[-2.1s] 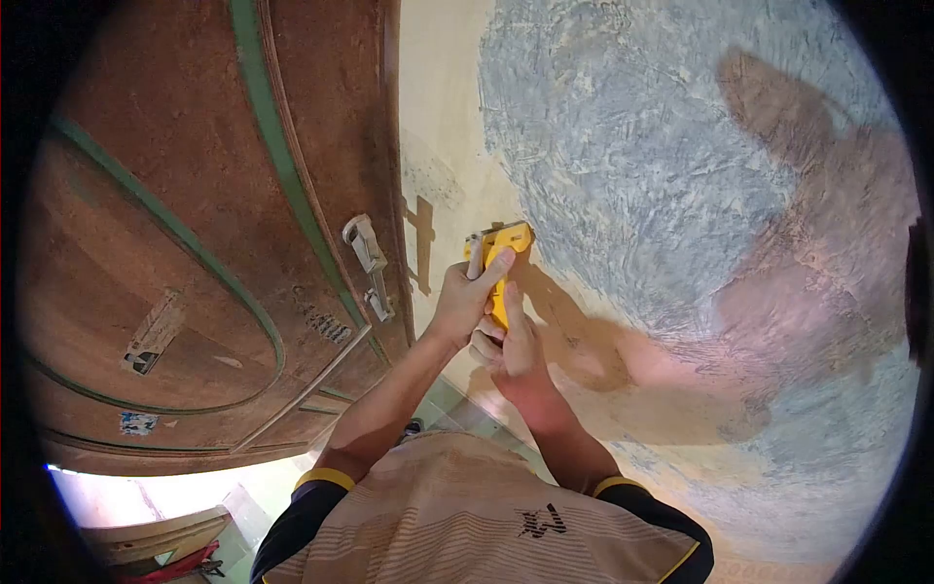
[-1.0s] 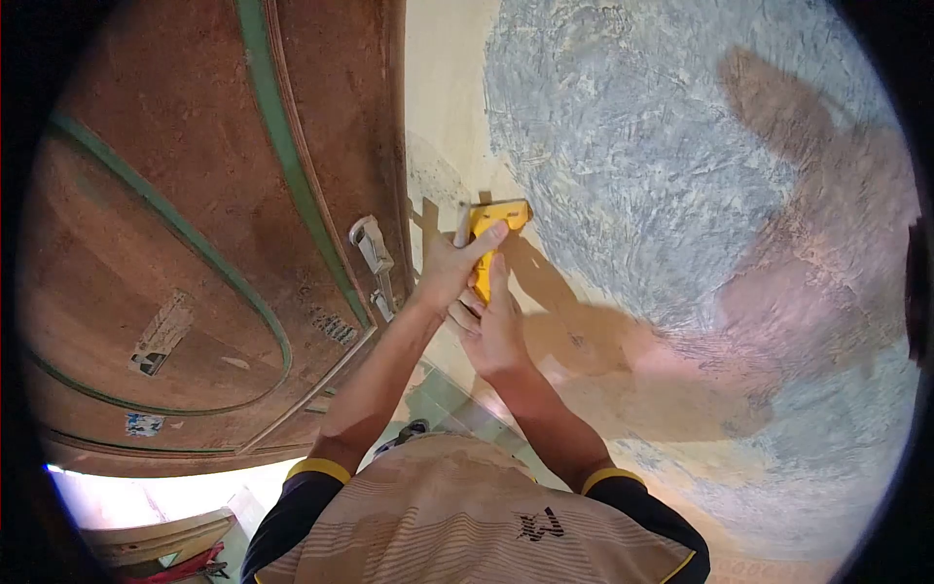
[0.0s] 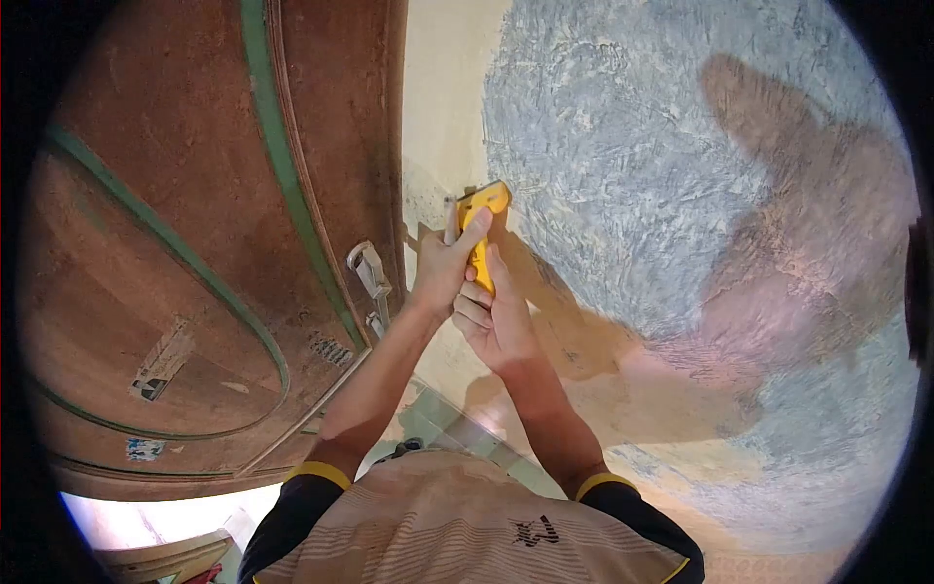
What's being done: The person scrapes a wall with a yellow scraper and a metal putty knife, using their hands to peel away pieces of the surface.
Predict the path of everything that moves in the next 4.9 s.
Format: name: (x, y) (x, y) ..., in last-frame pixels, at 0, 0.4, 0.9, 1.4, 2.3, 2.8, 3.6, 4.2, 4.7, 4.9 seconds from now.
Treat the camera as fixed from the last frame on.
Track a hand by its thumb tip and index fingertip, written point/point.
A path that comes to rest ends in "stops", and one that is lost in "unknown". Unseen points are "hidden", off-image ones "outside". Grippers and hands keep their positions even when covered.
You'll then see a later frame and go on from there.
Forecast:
yellow scraper: (480, 231) (480, 247) (482, 248) (479, 245) (474, 237) (460, 263) (474, 317) (483, 376) (508, 297) (519, 255)
metal putty knife: (451, 225) (454, 233) (454, 237) (450, 234) (442, 226) (432, 260) (386, 308) (415, 342) (443, 271) (461, 237)
left hand: (486, 219)/(482, 256) (481, 221)/(452, 227) (487, 226)/(483, 262) (485, 226)/(458, 226) (480, 213)/(452, 214) (470, 254)/(457, 276) (420, 297)/(419, 287) (448, 343)/(449, 339) (481, 266)/(490, 266) (487, 225)/(504, 250)
right hand: (498, 252)/(475, 280) (494, 260)/(470, 289) (501, 263)/(475, 292) (497, 261)/(471, 290) (488, 245)/(465, 275) (484, 278)/(451, 308) (471, 334)/(462, 350) (460, 390)/(451, 388) (514, 304)/(476, 320) (521, 260)/(488, 281)

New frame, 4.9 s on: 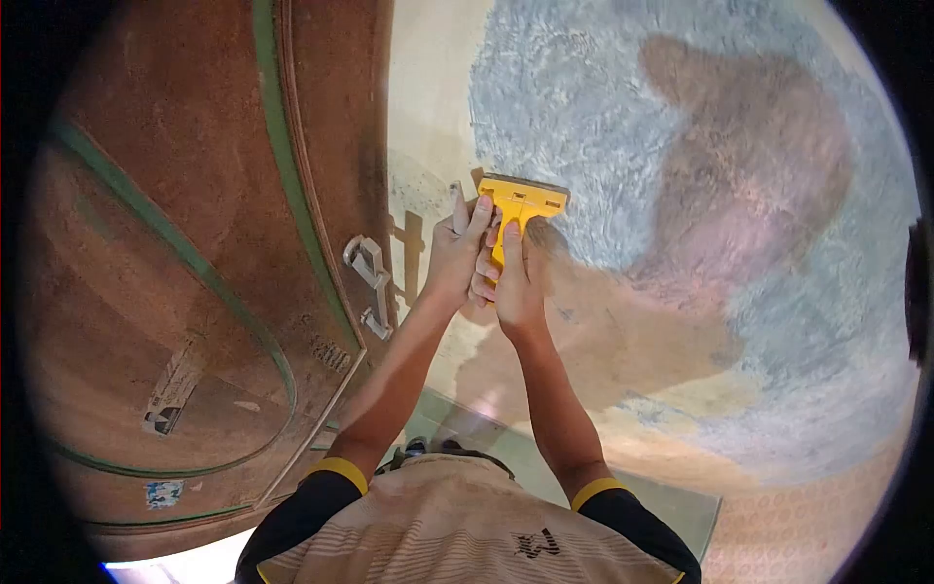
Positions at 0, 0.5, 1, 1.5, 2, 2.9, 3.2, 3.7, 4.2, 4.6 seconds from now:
metal putty knife: (460, 212) (462, 198) (459, 197) (458, 197) (457, 200) (459, 199) (451, 191) (454, 191) (465, 191) (449, 198)
left hand: (484, 196)/(498, 219) (486, 183)/(496, 213) (486, 181)/(493, 213) (486, 183)/(493, 212) (484, 189)/(488, 214) (486, 186)/(489, 210) (478, 181)/(482, 204) (477, 177)/(484, 206) (487, 185)/(490, 210) (475, 185)/(478, 210)

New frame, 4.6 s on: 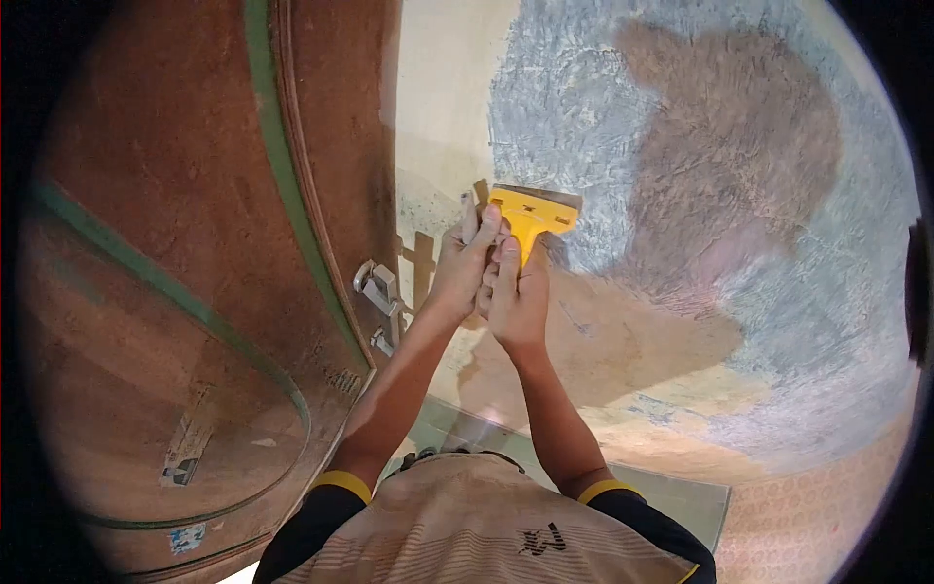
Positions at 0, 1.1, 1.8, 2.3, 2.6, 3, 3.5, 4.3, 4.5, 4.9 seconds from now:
yellow scraper: (527, 234) (530, 231) (534, 243) (527, 246) (526, 234) (583, 303) (579, 386) (572, 444) (582, 472) (604, 504)
metal putty knife: (468, 222) (468, 220) (483, 228) (474, 223) (469, 207) (503, 235) (516, 254) (513, 442) (532, 482) (576, 521)
left hand: (496, 208)/(499, 234) (496, 212)/(501, 235) (503, 210)/(513, 241) (509, 212)/(501, 244) (505, 205)/(499, 235) (492, 236)/(501, 173) (507, 258)/(514, 185) (514, 444)/(510, 449) (550, 485)/(543, 481) (576, 526)/(575, 517)
right hand: (501, 244)/(488, 245) (517, 241)/(498, 240) (524, 248)/(507, 254) (518, 247)/(495, 265) (518, 236)/(493, 254) (574, 307)/(549, 320) (571, 388)/(553, 400) (553, 456)/(556, 465) (560, 488)/(562, 491) (585, 521)/(580, 525)

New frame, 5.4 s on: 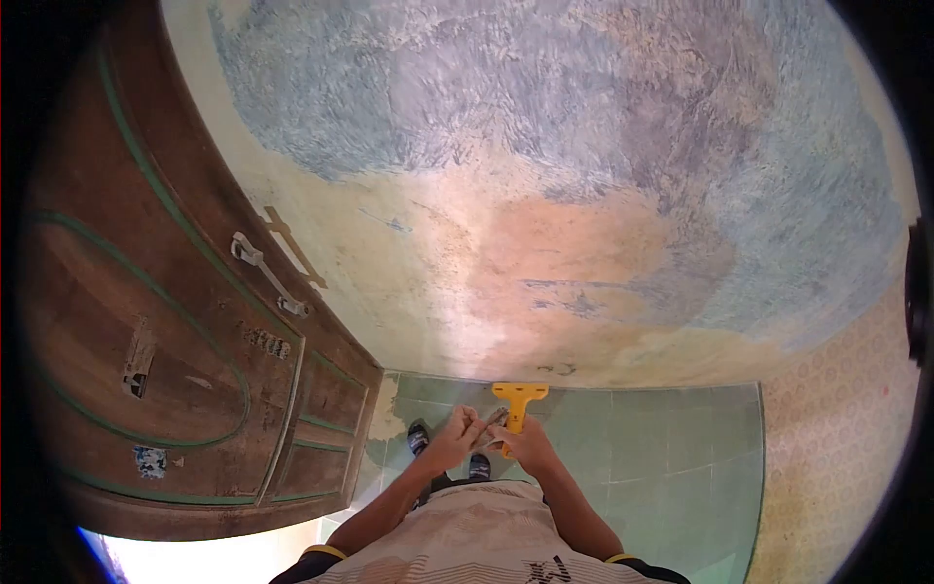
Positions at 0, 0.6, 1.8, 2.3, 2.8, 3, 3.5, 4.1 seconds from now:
yellow scraper: (517, 409) (508, 394) (527, 391) (501, 394) (478, 355) (475, 298) (488, 183) (491, 175)
metal putty knife: (486, 429) (471, 417) (476, 418) (448, 407) (410, 374) (402, 326) (437, 224) (458, 204)
left hand: (483, 423)/(477, 422) (465, 408)/(461, 413) (492, 427)/(478, 414) (453, 405)/(452, 414) (431, 389)/(421, 382) (416, 341)/(410, 334) (434, 237)/(448, 175) (459, 212)/(471, 161)
right hand: (492, 428)/(491, 426) (481, 420)/(487, 419) (509, 395)/(503, 408) (490, 399)/(495, 403) (469, 363)/(472, 369) (470, 305)/(464, 311) (484, 190)/(470, 190) (485, 180)/(474, 188)

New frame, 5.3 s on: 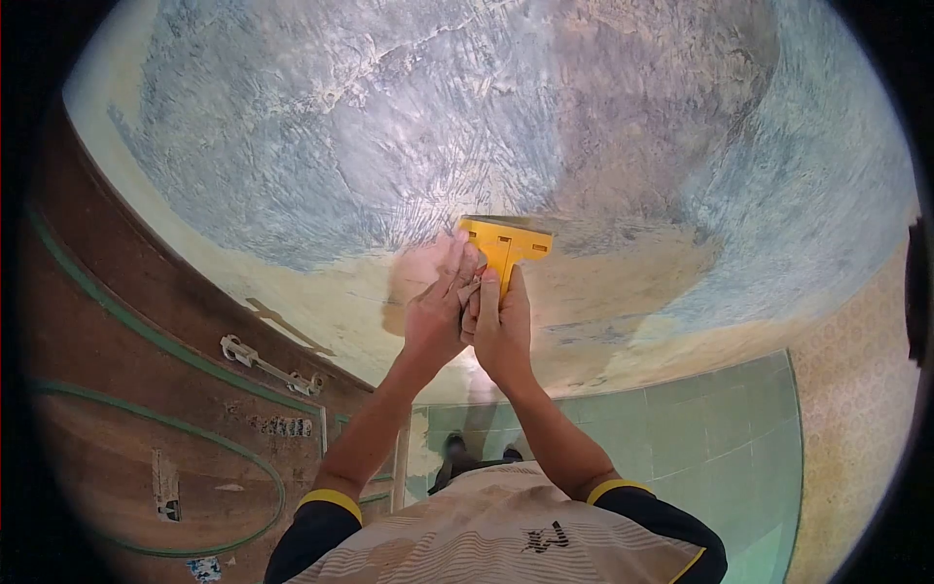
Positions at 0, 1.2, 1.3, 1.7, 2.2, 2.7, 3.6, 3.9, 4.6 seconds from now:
metal putty knife: (468, 291) (471, 289) (469, 289) (473, 298) (473, 297) (463, 291) (468, 304) (466, 307) (472, 311)

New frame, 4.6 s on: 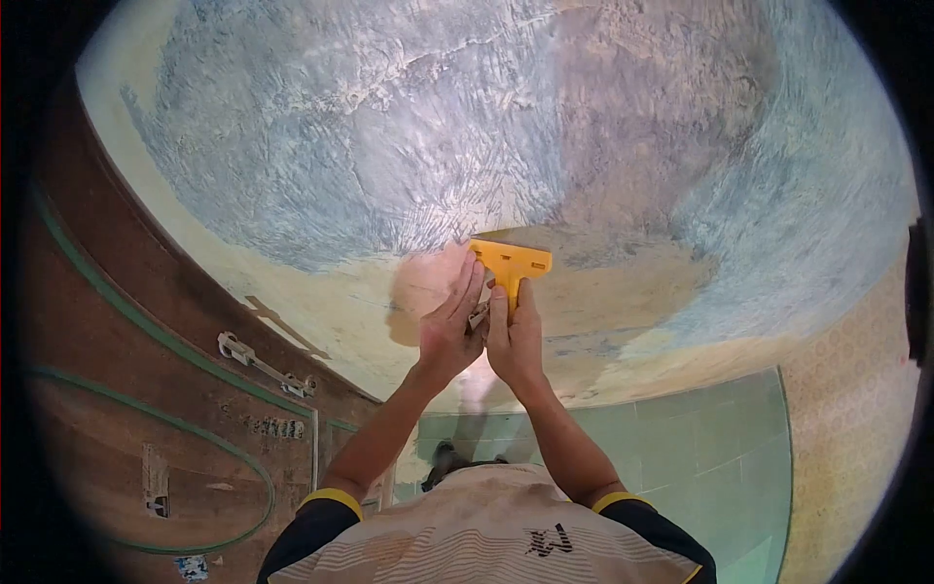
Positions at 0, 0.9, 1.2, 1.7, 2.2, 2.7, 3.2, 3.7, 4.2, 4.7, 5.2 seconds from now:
yellow scraper: (508, 277) (501, 284) (493, 289) (490, 263) (492, 270) (505, 246) (472, 276) (479, 283) (511, 262) (503, 243) (497, 245)
metal putty knife: (477, 318) (463, 328) (454, 323) (444, 300) (452, 306) (460, 312) (432, 309) (434, 307) (456, 340) (480, 295) (483, 293)
left hand: (486, 311)/(478, 262) (467, 318)/(470, 276) (457, 315)/(464, 273) (453, 287)/(452, 244) (456, 302)/(459, 262) (472, 296)/(482, 261) (462, 297)/(464, 293) (462, 276)/(449, 313) (468, 314)/(475, 296) (485, 282)/(497, 236) (493, 278)/(499, 234)
right hand: (496, 289)/(495, 288) (495, 291)/(481, 304) (488, 293)/(471, 308) (481, 270)/(464, 286) (486, 276)/(469, 286) (496, 250)/(488, 262) (472, 296)/(476, 306) (482, 326)/(512, 289) (511, 295)/(532, 257) (510, 274)/(512, 249) (499, 278)/(499, 255)

